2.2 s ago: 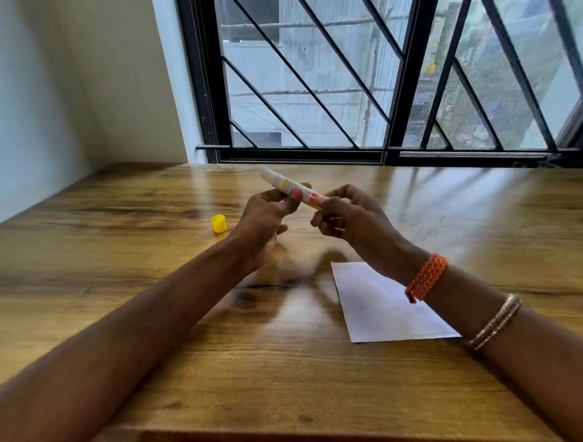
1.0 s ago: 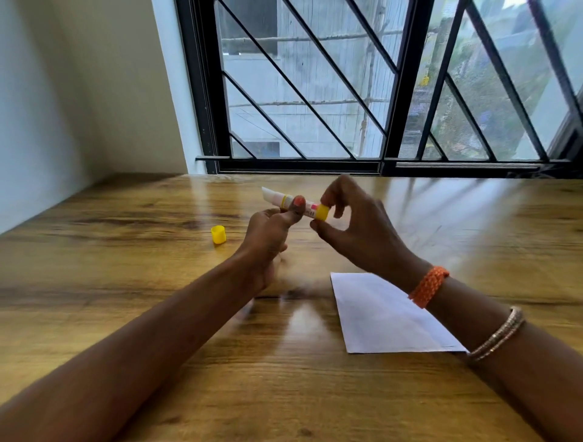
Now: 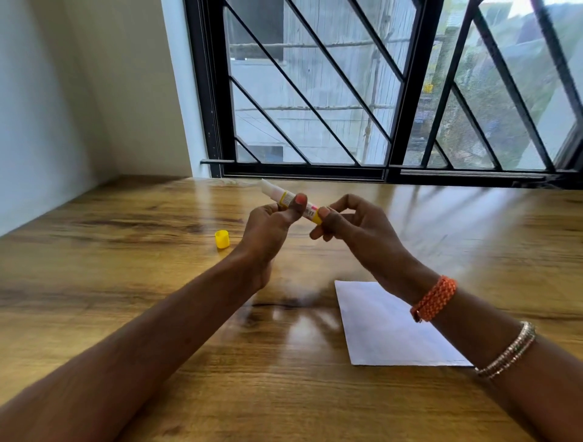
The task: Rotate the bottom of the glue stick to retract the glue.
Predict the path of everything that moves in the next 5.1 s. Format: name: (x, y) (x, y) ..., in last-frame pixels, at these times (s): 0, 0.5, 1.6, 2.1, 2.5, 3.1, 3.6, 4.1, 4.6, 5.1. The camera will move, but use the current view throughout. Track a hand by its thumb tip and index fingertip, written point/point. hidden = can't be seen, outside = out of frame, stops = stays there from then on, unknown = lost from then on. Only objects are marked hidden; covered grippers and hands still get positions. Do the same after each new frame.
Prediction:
left hand: (305, 191)/(309, 209) (309, 196)/(314, 211) (299, 196)/(275, 174) (305, 197)/(280, 177) (306, 195)/(280, 172) (296, 197)/(265, 169) (300, 191)/(262, 162) (304, 203)/(269, 167) (301, 196)/(274, 162) (301, 197)/(282, 169)
right hand: (318, 210)/(322, 217) (323, 207)/(306, 231) (311, 211)/(308, 221) (305, 218)/(319, 208) (309, 223)/(313, 207) (311, 214)/(307, 221) (313, 219)/(320, 209) (316, 230)/(320, 224) (311, 222)/(317, 215) (314, 219)/(318, 210)

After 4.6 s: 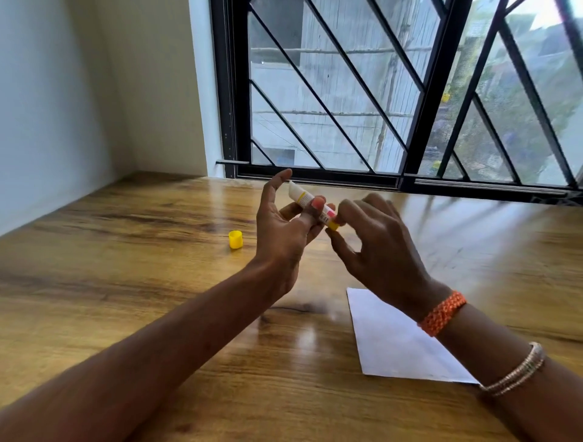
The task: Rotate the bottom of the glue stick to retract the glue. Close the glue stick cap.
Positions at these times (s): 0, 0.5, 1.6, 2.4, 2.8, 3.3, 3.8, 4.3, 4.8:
white glue stick with yellow base: (316, 207) (317, 205) (317, 207) (321, 207) (322, 207) (323, 207) (320, 216) (287, 206) (228, 205)
left hand: (322, 203)/(297, 167) (321, 204)/(304, 176) (322, 198)/(302, 188) (325, 198)/(311, 188) (325, 198)/(314, 187) (325, 196)/(314, 188) (322, 205)/(312, 198) (288, 194)/(271, 186) (225, 190)/(208, 183)
right hand: (330, 229)/(337, 223) (333, 227)/(339, 218) (334, 227)/(338, 220) (333, 212)/(343, 216) (338, 208)/(342, 210) (326, 221)/(336, 196) (319, 225)/(329, 223) (280, 216)/(290, 212) (233, 243)/(244, 208)

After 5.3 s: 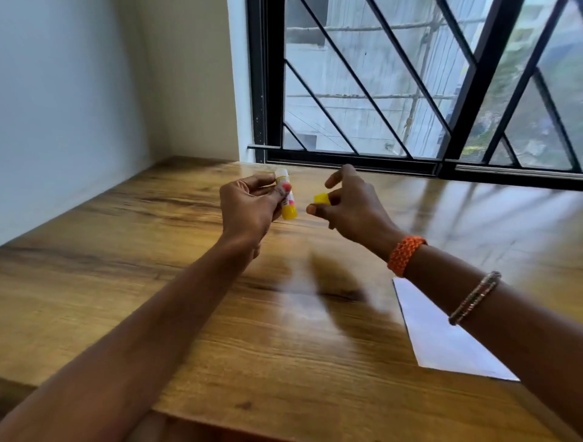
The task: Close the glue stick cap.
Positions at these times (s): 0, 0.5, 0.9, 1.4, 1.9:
white glue stick with yellow base: (286, 194) (345, 227) (354, 228) (365, 227) (359, 245)
yellow glue stick cap: (322, 200) (382, 215) (387, 223) (386, 216) (374, 222)
left hand: (288, 183)/(276, 173) (352, 227)/(345, 208) (356, 225)/(357, 197) (372, 228)/(360, 192) (360, 240)/(344, 211)
right hand: (307, 205)/(326, 186) (359, 220)/(372, 204) (374, 229)/(371, 212) (373, 207)/(374, 246) (403, 289)/(408, 289)

